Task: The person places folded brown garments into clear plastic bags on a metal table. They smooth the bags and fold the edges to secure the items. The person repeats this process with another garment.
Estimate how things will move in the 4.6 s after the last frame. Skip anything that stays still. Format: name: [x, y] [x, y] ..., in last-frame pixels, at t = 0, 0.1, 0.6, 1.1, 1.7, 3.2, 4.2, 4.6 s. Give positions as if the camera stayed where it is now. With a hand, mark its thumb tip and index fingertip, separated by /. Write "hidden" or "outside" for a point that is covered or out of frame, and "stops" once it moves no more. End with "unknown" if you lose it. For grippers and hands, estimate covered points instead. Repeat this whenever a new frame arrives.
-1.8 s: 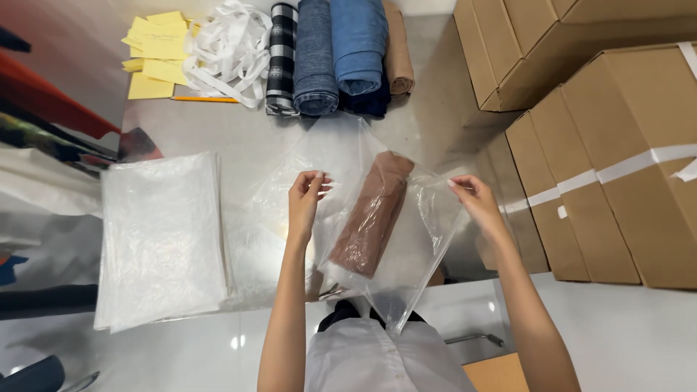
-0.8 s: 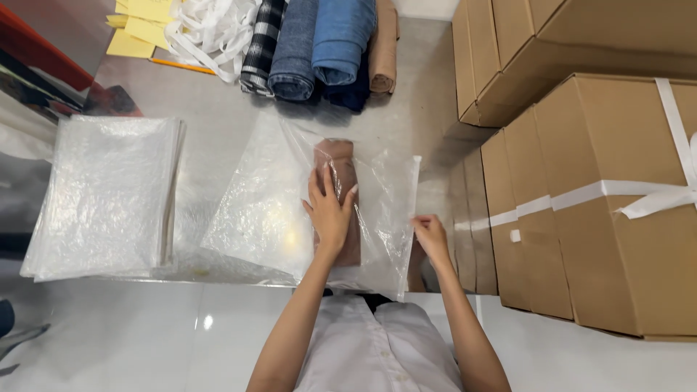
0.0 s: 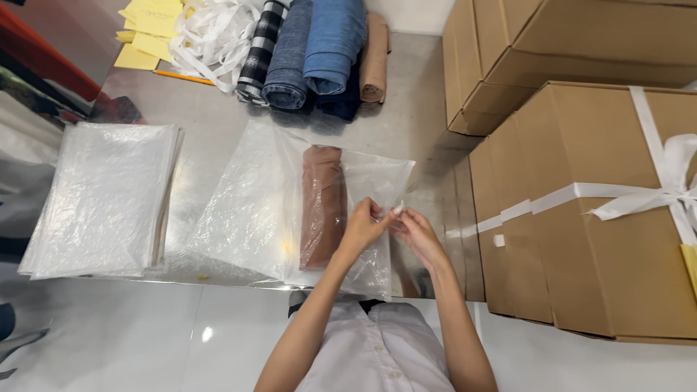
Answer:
clear plastic zip bag: [307, 212] [305, 213] [300, 211] [302, 211] [291, 213] [264, 219] [278, 213] [278, 213]
rolled brown garment: [323, 207] [323, 207] [323, 207] [323, 207] [323, 207] [267, 211] [274, 202] [273, 203]
left hand: [396, 211]/[378, 215] [394, 213]/[375, 217] [376, 202]/[369, 220] [373, 194]/[364, 210] [346, 191]/[346, 191] [214, 233]/[217, 219] [297, 237]/[300, 227] [304, 233]/[304, 217]
right hand: [399, 208]/[391, 208] [402, 203]/[388, 210] [374, 234]/[384, 200] [382, 218]/[394, 206] [349, 213]/[352, 205] [244, 235]/[298, 214] [373, 225]/[355, 221] [316, 249]/[347, 236]

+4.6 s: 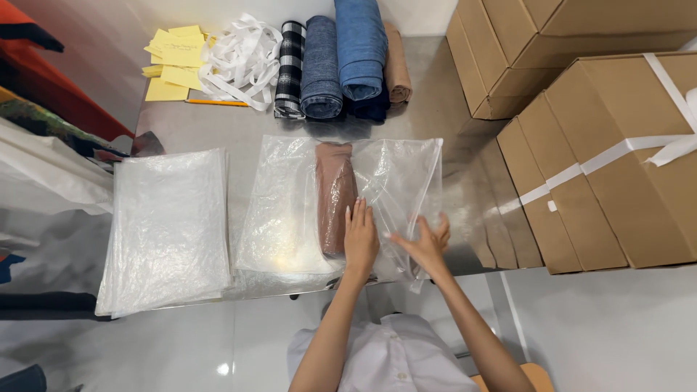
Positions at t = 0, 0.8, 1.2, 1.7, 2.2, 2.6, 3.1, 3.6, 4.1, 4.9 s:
clear plastic zip bag: [343, 209] [372, 220] [355, 217] [348, 213] [336, 215] [362, 206] [354, 211] [353, 208] [352, 218] [351, 212]
rolled brown garment: [337, 200] [365, 207] [349, 204] [324, 203] [305, 204] [319, 203] [299, 195] [288, 192] [284, 198] [280, 194]
left hand: [371, 224]/[369, 209] [412, 213]/[402, 199] [380, 222]/[372, 203] [359, 203]/[359, 196] [343, 203]/[356, 197] [349, 190]/[362, 177] [317, 202]/[322, 186] [311, 158]/[313, 150] [308, 184]/[321, 176] [294, 207]/[304, 197]
right hand: [388, 236]/[411, 221] [438, 212]/[440, 218] [436, 230]/[436, 230] [430, 230]/[428, 231] [413, 229]/[414, 224] [432, 180]/[433, 183] [425, 214]/[426, 215] [423, 203]/[425, 207] [425, 215]/[424, 218] [428, 207]/[425, 213]

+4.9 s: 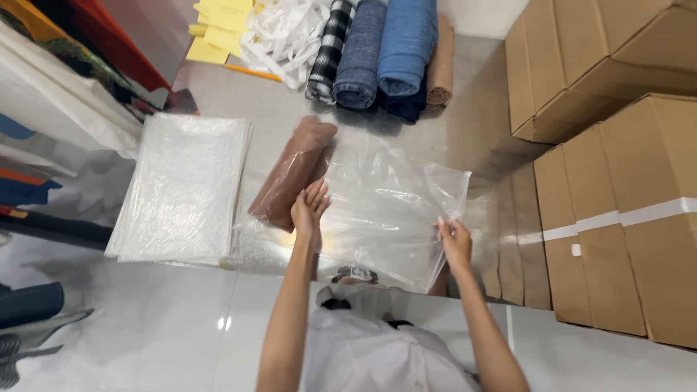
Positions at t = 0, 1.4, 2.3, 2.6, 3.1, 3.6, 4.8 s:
clear plastic zip bag: [359, 207] [365, 214] [393, 210] [395, 214] [394, 214] [392, 215] [389, 216]
rolled brown garment: [294, 174] [320, 192] stops
left hand: [302, 191]/[316, 182] [347, 229]/[342, 209] [391, 256]/[381, 231] [384, 259]/[378, 235] [369, 253]/[357, 236] [374, 245]/[369, 225] [386, 167]/[374, 151]
right hand: [440, 219]/[436, 224] [416, 254]/[420, 234] [484, 253]/[492, 255] [404, 250]/[397, 236] [461, 260]/[465, 237] [377, 232]/[370, 214] [442, 200]/[450, 183]

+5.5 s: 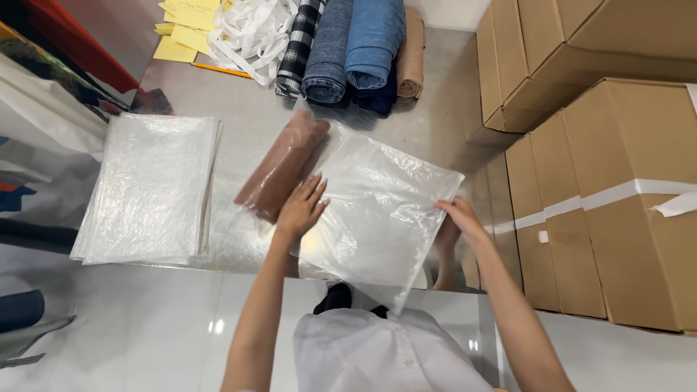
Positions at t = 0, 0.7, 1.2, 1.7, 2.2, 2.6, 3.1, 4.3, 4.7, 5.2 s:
clear plastic zip bag: [354, 207] [348, 215] [340, 204] [331, 230] [330, 232] [329, 239] [327, 238] [333, 237] [332, 232] [339, 217]
rolled brown garment: [283, 166] [290, 158] [297, 148] [305, 158] [306, 158] [306, 158] [306, 158] [306, 158] [306, 158] [310, 167]
left hand: [329, 203]/[328, 181] [314, 223]/[291, 207] [376, 234]/[363, 233] [436, 266]/[444, 285] [428, 264]/[436, 284] [430, 266]/[436, 286] [421, 269]/[428, 283] [425, 267]/[425, 281] [412, 257]/[414, 269] [284, 305]/[286, 315]
right hand: [429, 203]/[434, 207] [437, 229]/[444, 224] [458, 222]/[457, 229] [428, 265]/[434, 287] [425, 266]/[430, 276] [423, 267]/[424, 279] [416, 268]/[421, 284] [424, 262]/[422, 274] [430, 254]/[437, 268] [449, 230]/[458, 244]

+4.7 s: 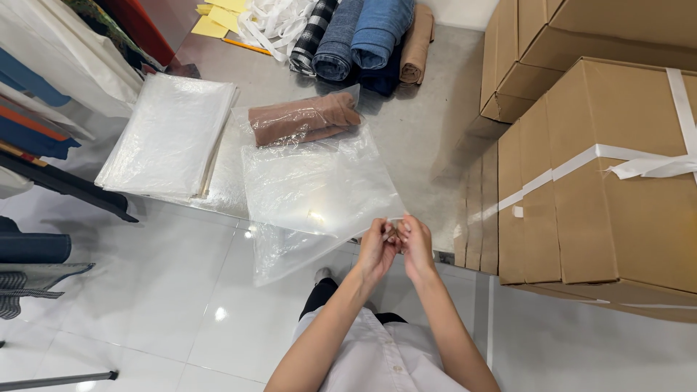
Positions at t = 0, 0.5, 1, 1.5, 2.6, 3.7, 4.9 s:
clear plastic zip bag: [316, 185] [326, 176] [329, 187] [325, 186] [312, 174] [312, 163] [311, 98]
rolled brown garment: [304, 119] [303, 124] [294, 121] [289, 120] [301, 163] [307, 156] [309, 97]
left hand: [388, 219]/[388, 229] [266, 248]/[266, 258] [245, 209]/[253, 221] [247, 186]/[241, 189] [227, 122]/[232, 130] [241, 118]/[244, 123] [237, 82]/[238, 91]
right hand: [404, 218]/[409, 229] [430, 204]/[437, 218] [406, 181]/[418, 181] [388, 165]/[393, 166] [392, 116]/[392, 116] [388, 108]/[387, 108] [384, 62]/[387, 70]

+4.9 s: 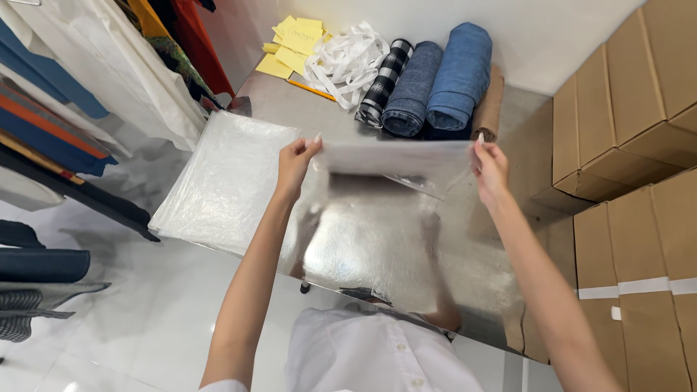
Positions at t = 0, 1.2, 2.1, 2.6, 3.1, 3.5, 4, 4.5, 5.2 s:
clear plastic zip bag: [394, 166] [376, 189] [376, 214] [379, 216] [373, 218] stops
rolled brown garment: [392, 163] [374, 178] [375, 192] [375, 192] [375, 192] [375, 192] [370, 188] [373, 189] [349, 204]
left hand: [320, 143]/[318, 150] [302, 207]/[309, 213] [307, 209]/[309, 210] [379, 230]/[380, 202] [374, 238]/[373, 211] [350, 233]/[345, 214] [367, 203]/[357, 161] [373, 198]/[361, 168] [365, 198]/[328, 206]
right hand: [477, 138]/[479, 146] [460, 205]/[454, 208] [461, 233]/[465, 235] [372, 224]/[377, 197] [409, 222]/[432, 204] [422, 222]/[442, 210] [440, 233]/[451, 218] [490, 253]/[489, 240] [413, 216]/[410, 213]

